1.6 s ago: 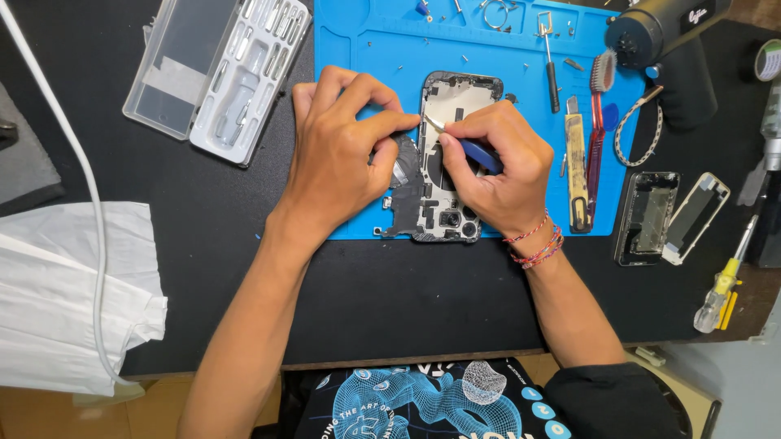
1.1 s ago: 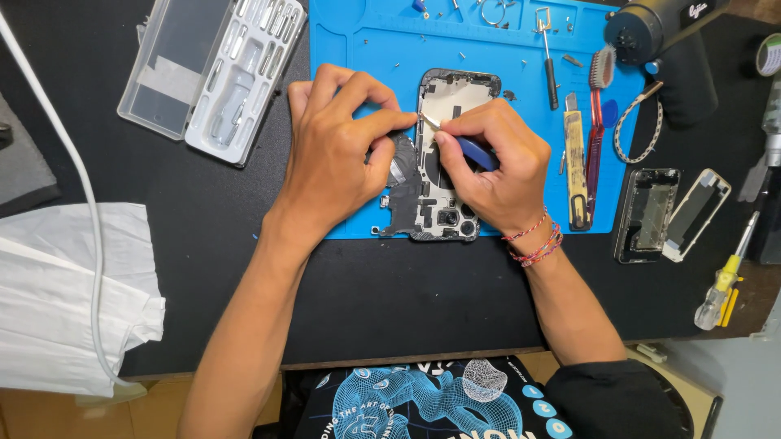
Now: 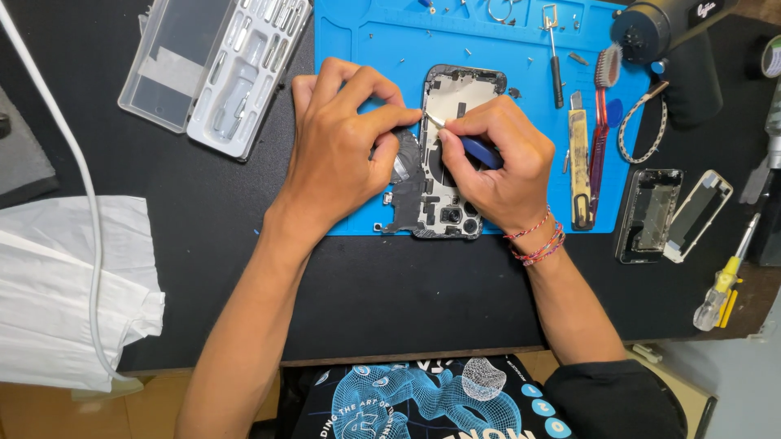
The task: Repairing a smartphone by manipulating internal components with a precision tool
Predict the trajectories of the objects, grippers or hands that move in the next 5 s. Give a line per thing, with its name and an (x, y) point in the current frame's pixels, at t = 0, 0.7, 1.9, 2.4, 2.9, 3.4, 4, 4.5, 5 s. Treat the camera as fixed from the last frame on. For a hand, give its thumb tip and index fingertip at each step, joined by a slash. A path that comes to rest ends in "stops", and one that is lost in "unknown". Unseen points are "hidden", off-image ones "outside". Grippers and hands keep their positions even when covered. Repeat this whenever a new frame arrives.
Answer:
blue-handled metal pry tool: (470, 144) (468, 143) (477, 130) (472, 135) (471, 135) (473, 135) (556, 135) (519, 120) (519, 120)
worn yellow utility knife: (580, 161) (580, 161) (580, 161) (580, 161) (580, 161) (580, 161) (580, 161) (586, 143) (586, 149)
left hand: (382, 127)/(418, 120) (382, 125)/(418, 122) (379, 126)/(415, 119) (379, 125)/(409, 119) (381, 126)/(411, 120) (381, 126)/(412, 123) (392, 127)/(434, 126) stops
right hand: (444, 126)/(454, 134) (441, 127)/(450, 132) (447, 115)/(446, 109) (444, 117)/(439, 116) (443, 118)/(442, 115) (443, 117)/(444, 114) (543, 123)/(563, 116) (597, 142)/(610, 133) (586, 147)/(613, 132)

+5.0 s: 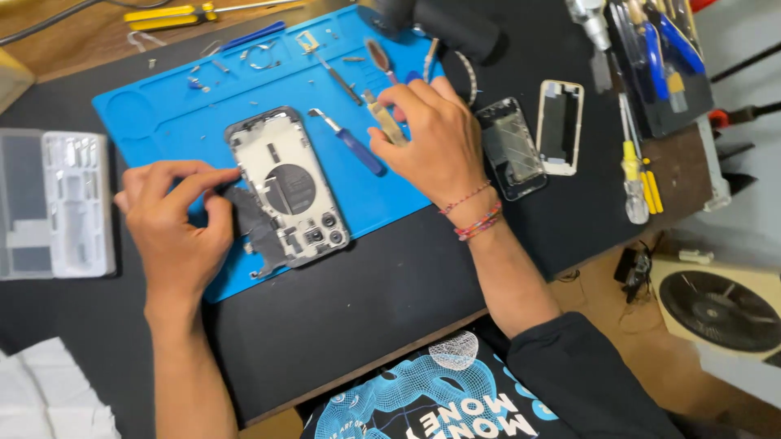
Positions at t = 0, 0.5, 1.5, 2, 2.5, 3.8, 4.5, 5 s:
worn yellow utility knife: (390, 127) (361, 113) (283, 194) (333, 155) (273, 167) (281, 186) stops
left hand: (204, 194)/(235, 177) (190, 198)/(223, 175) (216, 195)/(122, 146) (177, 191)/(115, 142) (177, 188)/(172, 161) (197, 180)/(187, 175) (197, 180)/(187, 175) (203, 173)/(192, 178)
right hand: (378, 128)/(383, 107) (366, 99)/(358, 82) (279, 191)/(263, 173) (302, 158)/(300, 131) (230, 163)/(228, 151) (236, 174)/(233, 170) (238, 180)/(239, 178) (235, 180)/(233, 176)

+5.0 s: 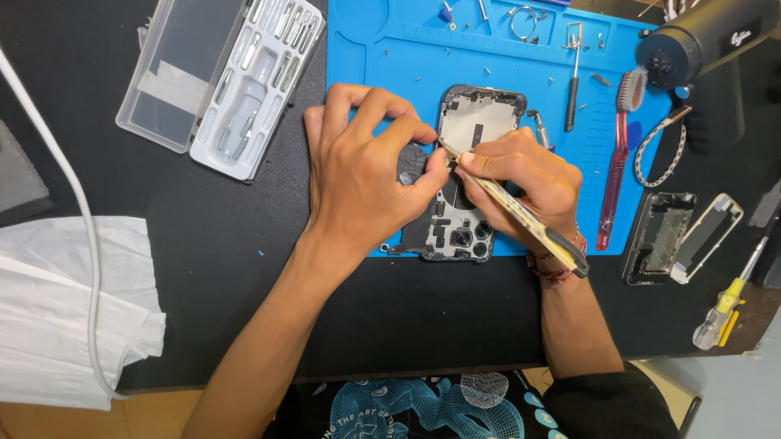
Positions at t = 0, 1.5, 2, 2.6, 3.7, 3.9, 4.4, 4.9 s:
worn yellow utility knife: (514, 210) (505, 212) (502, 213) (524, 205) (577, 178) (674, 196) (512, 166) (507, 174)
right hand: (458, 169)/(463, 166) (455, 172)/(456, 167) (454, 170)/(455, 165) (468, 174)/(484, 155) (555, 169)/(589, 105) (627, 203)/(629, 112) (502, 170)/(514, 153) (487, 185)/(495, 149)

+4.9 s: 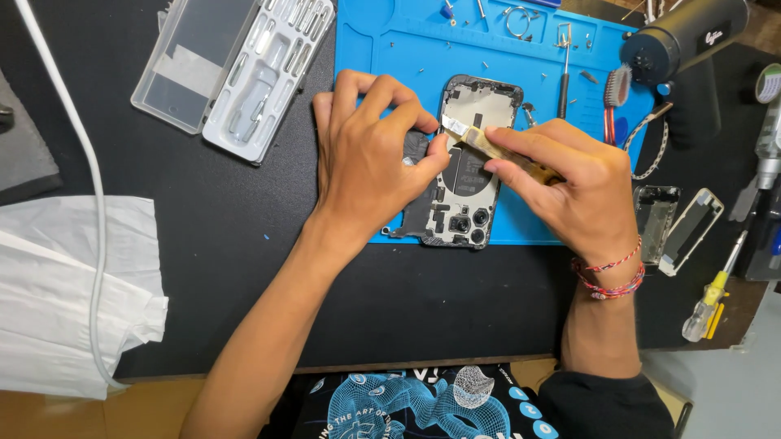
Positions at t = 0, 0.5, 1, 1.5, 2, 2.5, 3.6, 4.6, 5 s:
worn yellow utility knife: (506, 155) (509, 152) (516, 139) (514, 139) (515, 141) (511, 140) (640, 131) (523, 164) (518, 186)
right hand: (488, 166)/(495, 131) (492, 158)/(496, 129) (498, 148)/(496, 123) (494, 149)/(491, 124) (496, 152)/(493, 127) (492, 150)/(491, 127) (594, 135)/(566, 110) (480, 143)/(495, 125) (476, 143)/(480, 144)

